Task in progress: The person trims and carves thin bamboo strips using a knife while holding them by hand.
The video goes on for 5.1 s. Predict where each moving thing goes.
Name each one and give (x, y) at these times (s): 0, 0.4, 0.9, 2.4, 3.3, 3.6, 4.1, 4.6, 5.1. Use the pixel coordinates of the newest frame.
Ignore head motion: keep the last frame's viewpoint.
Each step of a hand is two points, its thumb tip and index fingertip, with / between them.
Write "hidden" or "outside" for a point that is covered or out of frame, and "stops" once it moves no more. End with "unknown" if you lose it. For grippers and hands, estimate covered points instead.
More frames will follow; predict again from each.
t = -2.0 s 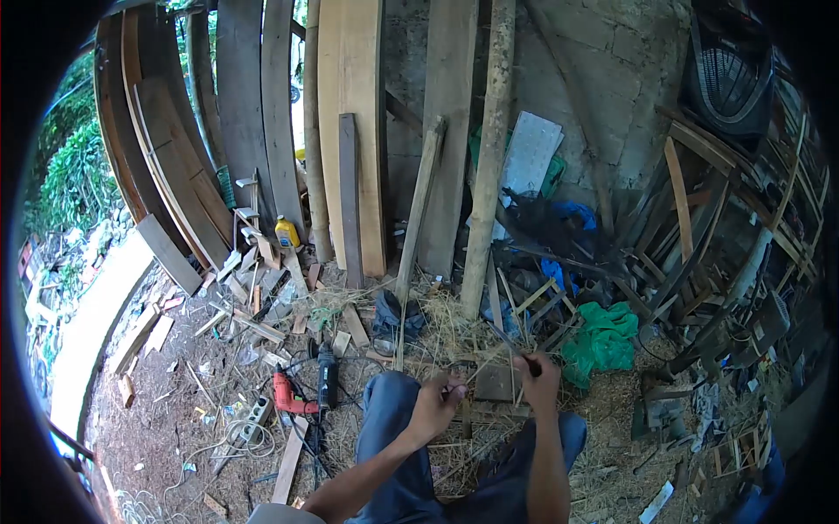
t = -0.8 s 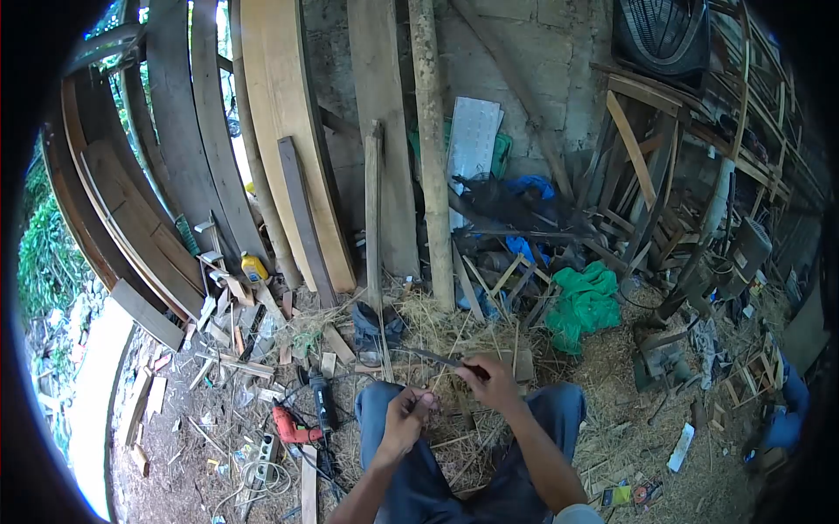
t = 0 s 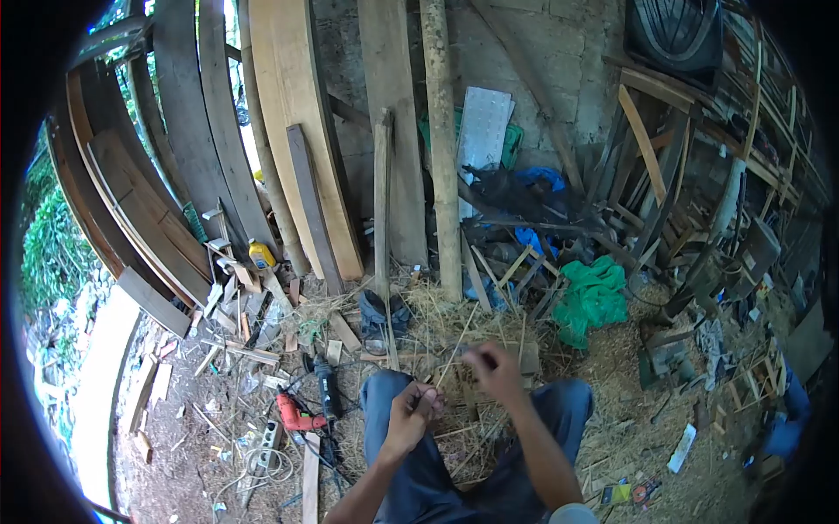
knife with dark handle: (469, 351) (479, 342) (446, 366) (463, 347) (478, 334) (505, 320) (491, 325) (491, 331) (464, 344)
right hand: (470, 355)/(477, 353) (478, 349)/(486, 348) (455, 374)/(463, 364) (469, 358)/(479, 352) (484, 345)/(492, 342) (500, 330)/(509, 334) (474, 348)/(477, 350) (472, 353)/(473, 354) (482, 349)/(474, 349)

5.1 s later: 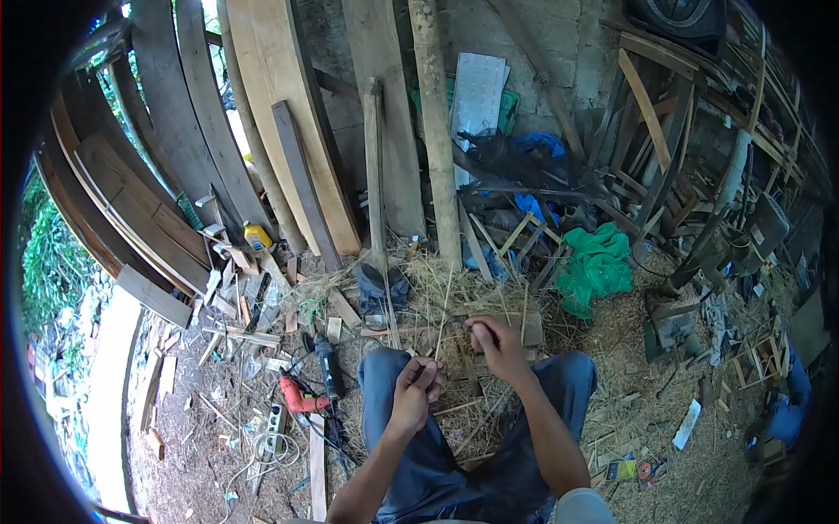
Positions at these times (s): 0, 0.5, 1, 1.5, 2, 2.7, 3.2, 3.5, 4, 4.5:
knife with dark handle: (461, 320) (461, 319) (501, 340) (488, 327) (493, 331) (489, 336) (490, 343) (489, 345) (482, 318) (486, 344)
thin bamboo strip: (443, 318) (405, 296) (470, 307) (484, 317) (488, 319) (484, 322) (479, 331) stops
left hand: (431, 363)/(438, 366) (435, 330)/(435, 331) (461, 294)/(456, 293) (482, 299)/(478, 297) (488, 301)/(482, 300) (484, 303)/(479, 301) (477, 301)/(477, 296) (477, 300)/(477, 300) stops
right hand: (480, 324)/(472, 325) (451, 348)/(455, 343) (495, 343)/(501, 346) (485, 343)/(490, 342) (490, 339)/(494, 341) (484, 343)/(489, 346) (481, 345)/(490, 338) (482, 358)/(484, 359) (482, 327)/(484, 328) (485, 351)/(488, 350)

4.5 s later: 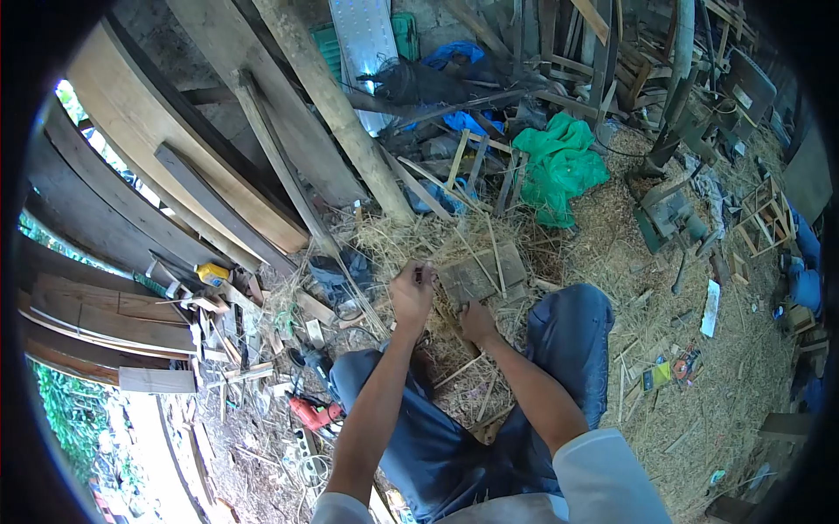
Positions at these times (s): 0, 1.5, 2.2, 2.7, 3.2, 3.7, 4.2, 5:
knife with dark handle: (463, 301) (464, 305) (417, 307) (402, 311) (395, 354) (450, 286) (418, 338) (407, 358)
thin bamboo strip: (440, 303) (348, 281) (299, 315) (360, 320) (413, 330) (385, 339) (401, 346) (422, 329)
left hand: (428, 265)/(426, 269) (296, 270)/(309, 273) (278, 303)/(286, 295) (362, 345)/(371, 336) (394, 388)/(396, 375) (378, 395)/(386, 392) (392, 399)/(388, 386) (409, 386)/(403, 373)
right hand: (464, 309)/(468, 305) (464, 316)/(472, 319) (406, 339)/(400, 334) (415, 329)/(409, 310) (412, 353)/(405, 354) (454, 291)/(451, 301) (421, 338)/(432, 355) (414, 355)/(421, 363)

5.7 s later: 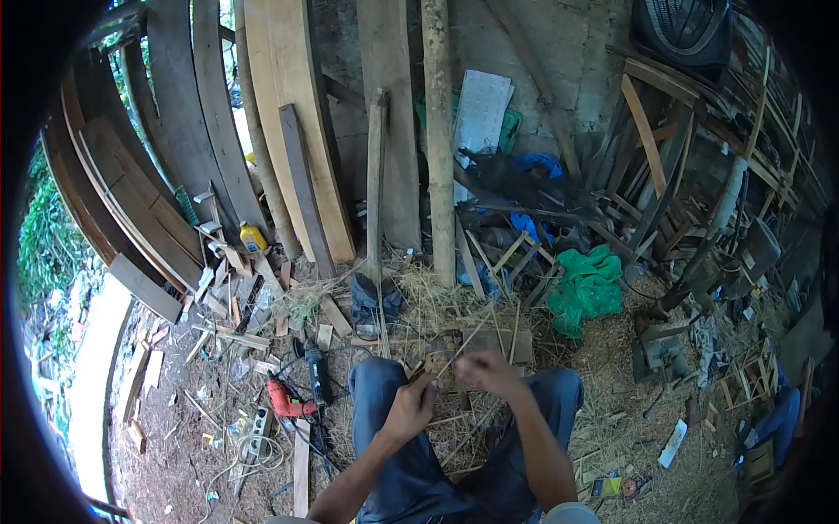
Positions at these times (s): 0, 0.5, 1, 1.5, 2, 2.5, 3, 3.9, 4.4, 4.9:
knife with dark handle: (459, 359) (439, 376) (451, 370) (461, 360) (449, 371) (508, 336) (535, 318) (457, 360) (482, 338) (462, 374)
thin bamboo strip: (464, 345) (468, 351) (472, 351) (471, 351) (469, 350) (462, 354) (461, 356) (460, 349) (452, 358) (454, 363)
right hand: (459, 362)/(460, 372) (446, 378)/(446, 386) (459, 374)/(462, 386) (467, 362)/(465, 371) (456, 372)/(458, 384) (514, 324)/(504, 340) (524, 319)/(518, 326) (464, 360)/(461, 367) (479, 346)/(476, 354) (469, 368)/(467, 378)

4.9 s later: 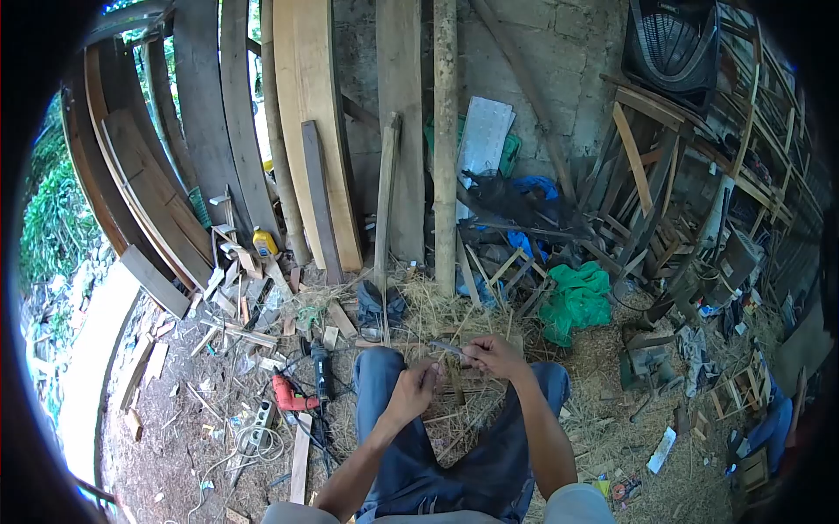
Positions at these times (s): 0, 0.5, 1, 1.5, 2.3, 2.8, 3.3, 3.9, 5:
knife with dark handle: (459, 352) (451, 349) (474, 328) (457, 283) (460, 267) (467, 268) (484, 280) (494, 275) (463, 275)
thin bamboo strip: (452, 341) (435, 341) (426, 350) (425, 316) (450, 313) (443, 257) (429, 284) (415, 271) (490, 265)
left hand: (436, 367)/(439, 367) (416, 370)/(420, 373) (408, 376)/(413, 378) (407, 354)/(413, 356) (456, 293)/(461, 287) (447, 262)/(449, 263) (418, 260)/(420, 262) (410, 248)/(409, 257) (461, 282)/(466, 288)
right hand: (465, 347)/(463, 357) (457, 352)/(460, 365) (469, 321)/(470, 337) (457, 293)/(451, 292) (459, 276)/(464, 280) (467, 278)/(470, 277) (485, 294)/(487, 290) (498, 285)/(499, 282) (474, 278)/(469, 280)

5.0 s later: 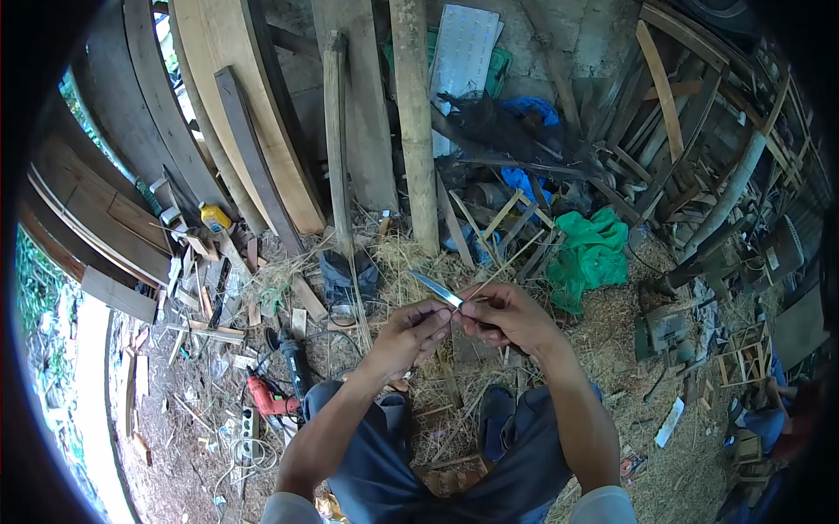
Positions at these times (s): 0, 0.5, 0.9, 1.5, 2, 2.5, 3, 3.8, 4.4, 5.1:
knife with dark handle: (450, 297) (454, 297) (457, 303) (456, 295) (533, 255) (453, 302) (486, 288) (486, 277) (541, 249) (441, 365)
thin bamboo strip: (497, 275) (496, 276) (489, 274) (485, 277) (463, 283) (488, 283) (485, 285) (486, 287) (464, 271) (430, 379)
left hand: (447, 311)/(456, 317) (451, 320)/(457, 322) (442, 318)/(448, 318) (440, 316)/(445, 318) (416, 318)/(424, 323) (441, 326)/(449, 331) (447, 328)/(451, 333) (445, 326)/(451, 332) (433, 312)/(443, 319) (421, 377)/(432, 377)
right hand: (470, 304)/(461, 303) (470, 307)/(469, 310) (473, 307)/(473, 315) (474, 297)/(477, 302) (539, 262)/(535, 278) (469, 315)/(471, 317) (493, 305)/(498, 317) (493, 289)/(494, 304) (542, 259)/(536, 272) (452, 375)/(441, 348)

